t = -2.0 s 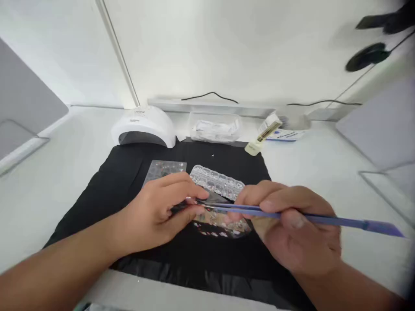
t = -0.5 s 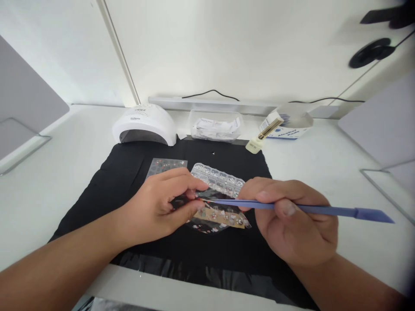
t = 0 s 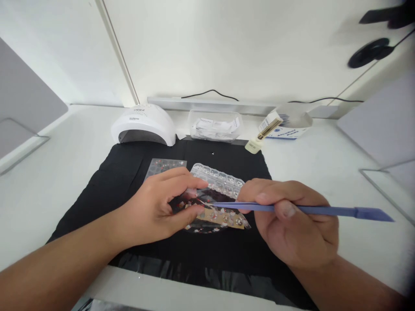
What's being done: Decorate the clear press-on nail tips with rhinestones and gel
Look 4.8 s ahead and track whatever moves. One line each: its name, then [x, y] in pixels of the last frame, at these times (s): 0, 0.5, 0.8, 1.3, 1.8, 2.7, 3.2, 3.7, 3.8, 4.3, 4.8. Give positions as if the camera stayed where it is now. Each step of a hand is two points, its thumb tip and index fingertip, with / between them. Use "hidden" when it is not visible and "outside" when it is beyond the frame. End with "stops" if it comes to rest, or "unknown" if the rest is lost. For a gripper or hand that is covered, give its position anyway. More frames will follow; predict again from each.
purple tweezers: [300, 209] [295, 196] [288, 189] [280, 192] [278, 197] [272, 186] [272, 186] [278, 183] [282, 180] [271, 180] [261, 185]
clear nail sticker sheet: [202, 211] [193, 208] [176, 173] [170, 166] stops
cardboard strip with clear nail tips: [217, 217] [217, 217] [217, 217] [217, 217] [217, 217] [217, 217] [217, 217] [217, 217] [217, 217] [208, 217] [188, 212]
small red and white nail sticker: [204, 203] [207, 201] [208, 200] [205, 204] [200, 208] [203, 195] [204, 194] [207, 193] [211, 190] [209, 196] [202, 203]
left hand: [200, 205]/[210, 189] [199, 199]/[204, 183] [174, 159]/[172, 147] [195, 194]/[196, 192] [200, 204]/[201, 207] [196, 194]/[197, 198] [197, 196]/[200, 197] [193, 190]/[197, 183] [196, 204]/[202, 188] [180, 210]/[200, 202] [182, 215]/[191, 197]
right hand: [281, 199]/[258, 201] [287, 184]/[269, 187] [280, 177]/[264, 181] [264, 180]/[251, 188] [261, 185]/[246, 192] [267, 175]/[254, 183] [266, 176]/[254, 184] [272, 169]/[261, 179] [274, 166]/[263, 175] [258, 167]/[253, 174] [243, 175]/[237, 182]

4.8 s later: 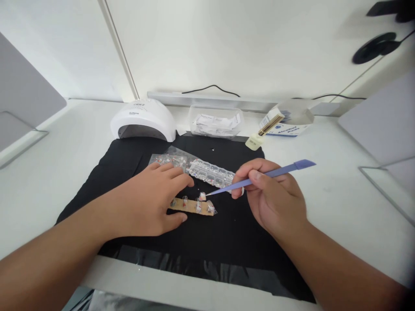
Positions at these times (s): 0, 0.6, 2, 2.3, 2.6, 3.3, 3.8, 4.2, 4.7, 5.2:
purple tweezers: [261, 179] [255, 180] [247, 178] stops
cardboard strip with clear nail tips: [188, 206] [195, 206] [194, 206] [195, 206] [195, 206] [194, 206] [195, 206] [195, 205] [198, 206] [204, 208]
left hand: [181, 209]/[190, 192] [196, 211]/[196, 202] [196, 211]/[193, 203] [196, 209]/[194, 205] [196, 209]/[194, 204] [196, 209]/[194, 204] [195, 211]/[196, 200] [196, 209]/[197, 203] [197, 209]/[198, 210] [194, 206]/[196, 211]
right hand: [243, 170]/[237, 177] [235, 175]/[231, 182] [230, 172]/[226, 178] stops

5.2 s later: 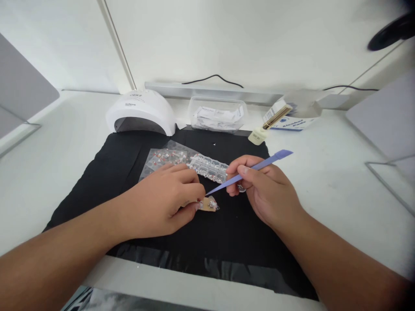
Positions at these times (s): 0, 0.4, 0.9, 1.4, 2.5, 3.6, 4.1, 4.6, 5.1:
purple tweezers: [249, 172] [252, 170] [279, 157] [278, 156] [275, 156] [269, 171] [262, 176] stops
left hand: [194, 203]/[196, 208] [191, 199]/[197, 207] [192, 194]/[202, 205] [193, 194]/[207, 205] [192, 193]/[203, 203] [192, 193]/[204, 204] [189, 190]/[204, 193] [189, 192]/[204, 195] [191, 194]/[203, 204]
right hand: [234, 166]/[229, 173] [238, 162]/[232, 170] [265, 148]/[258, 154] [270, 145]/[262, 151] [267, 145]/[259, 152] [256, 163]/[251, 172] [252, 167]/[249, 176] [251, 167]/[246, 176] [249, 166]/[245, 174]

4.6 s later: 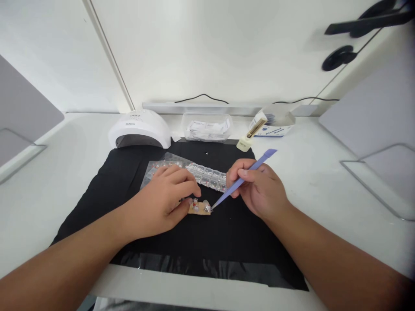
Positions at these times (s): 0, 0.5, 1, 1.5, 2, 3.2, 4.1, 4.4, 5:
cardboard strip with clear nail tips: [197, 208] [199, 210] [199, 210] [196, 207] [202, 209] [202, 209] [204, 210] [203, 209] [209, 208]
left hand: [185, 198]/[198, 199] [187, 199]/[199, 208] [188, 200]/[201, 208] [204, 213]/[204, 199] [212, 213]/[202, 204] [208, 212]/[207, 209] [208, 211]/[208, 210] [208, 214]/[206, 205] [209, 206]/[202, 211]

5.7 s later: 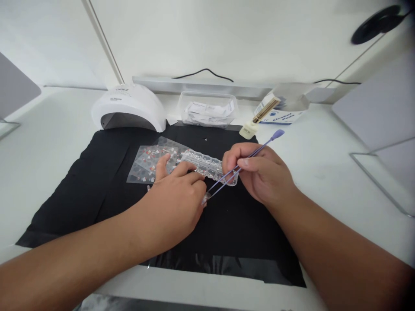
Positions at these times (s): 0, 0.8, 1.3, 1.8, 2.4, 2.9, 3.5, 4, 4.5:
left hand: [202, 196]/[199, 202] [201, 196]/[200, 201] [202, 196]/[199, 201] [202, 196]/[199, 200] [202, 196]/[199, 201] [202, 195]/[200, 200] [202, 195]/[200, 201] [201, 196]/[200, 201] [210, 206]/[201, 205]

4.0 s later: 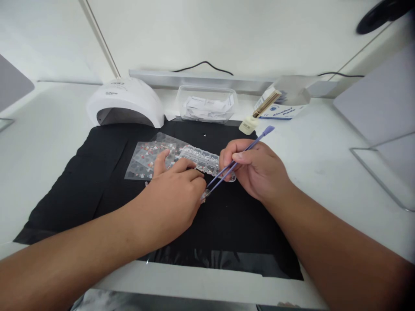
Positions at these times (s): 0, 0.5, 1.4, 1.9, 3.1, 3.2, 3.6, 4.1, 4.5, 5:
left hand: [200, 192]/[199, 197] [208, 201]/[199, 201] [202, 195]/[194, 199] stops

